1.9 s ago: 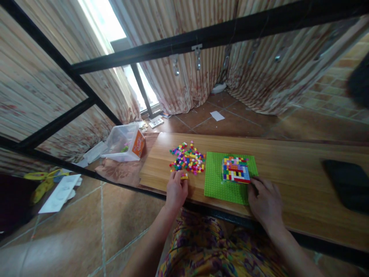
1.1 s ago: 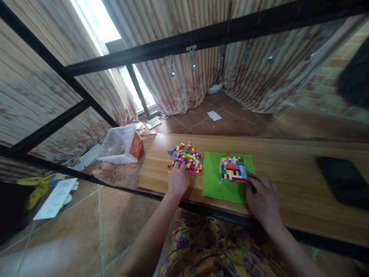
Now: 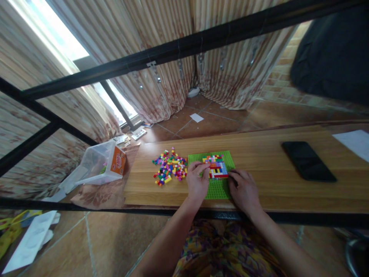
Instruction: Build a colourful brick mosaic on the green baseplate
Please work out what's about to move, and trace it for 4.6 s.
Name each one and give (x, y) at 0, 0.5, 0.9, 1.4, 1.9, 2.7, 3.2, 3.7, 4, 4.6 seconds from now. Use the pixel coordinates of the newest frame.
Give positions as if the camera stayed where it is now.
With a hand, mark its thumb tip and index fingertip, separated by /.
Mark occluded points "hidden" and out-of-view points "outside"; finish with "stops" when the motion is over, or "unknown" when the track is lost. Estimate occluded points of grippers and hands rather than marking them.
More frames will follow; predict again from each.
left hand: (207, 168)/(211, 167) (208, 167)/(212, 167) (206, 168)/(207, 167) (209, 167)/(203, 164) (208, 165)/(203, 163) (201, 177)/(197, 170) (175, 185)/(177, 181) (180, 181)/(183, 181) (182, 181)/(184, 182) (202, 168)/(205, 163)

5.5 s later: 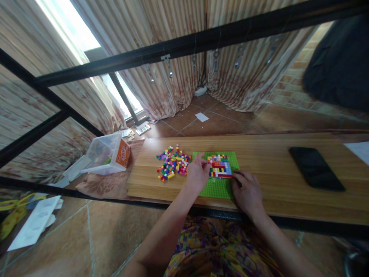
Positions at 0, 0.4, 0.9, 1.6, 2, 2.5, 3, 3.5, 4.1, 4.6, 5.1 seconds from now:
small white brick: hidden hidden hidden hidden hidden hidden hidden (195, 164) (205, 167) (210, 167) (211, 168)
left hand: (208, 165)/(206, 155) (208, 161)/(205, 155) (209, 161)/(206, 155) (196, 164)/(198, 161) (170, 171)/(174, 165) (173, 167)/(177, 163) (177, 164)/(180, 164) (193, 166)/(197, 162) (205, 169)/(208, 169) (209, 167)/(213, 168) (210, 167)/(214, 168)

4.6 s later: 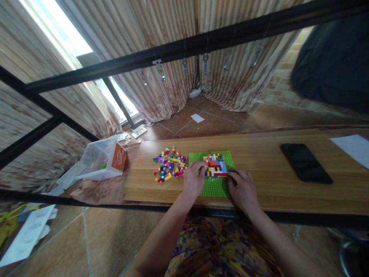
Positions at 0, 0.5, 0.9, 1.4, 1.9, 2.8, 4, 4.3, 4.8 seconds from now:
small red brick: hidden hidden hidden hidden hidden hidden (184, 169) (192, 166) (200, 164)
left hand: (205, 167)/(209, 168) (206, 167)/(210, 168) (205, 167)/(209, 169) (197, 171)/(199, 164) (169, 177)/(173, 172) (178, 176)/(180, 176) (184, 172)/(187, 171) (194, 169)/(195, 167) (196, 165)/(202, 165)

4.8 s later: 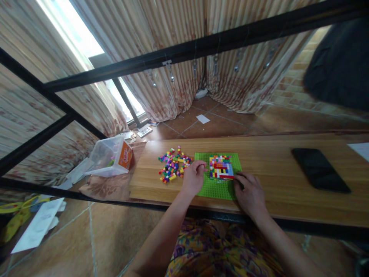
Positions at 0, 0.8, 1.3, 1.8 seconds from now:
small red brick: (205, 165) (210, 164) stops
left hand: (202, 166)/(208, 166) (205, 166)/(211, 165) (210, 165)/(215, 167) (210, 165)/(215, 167)

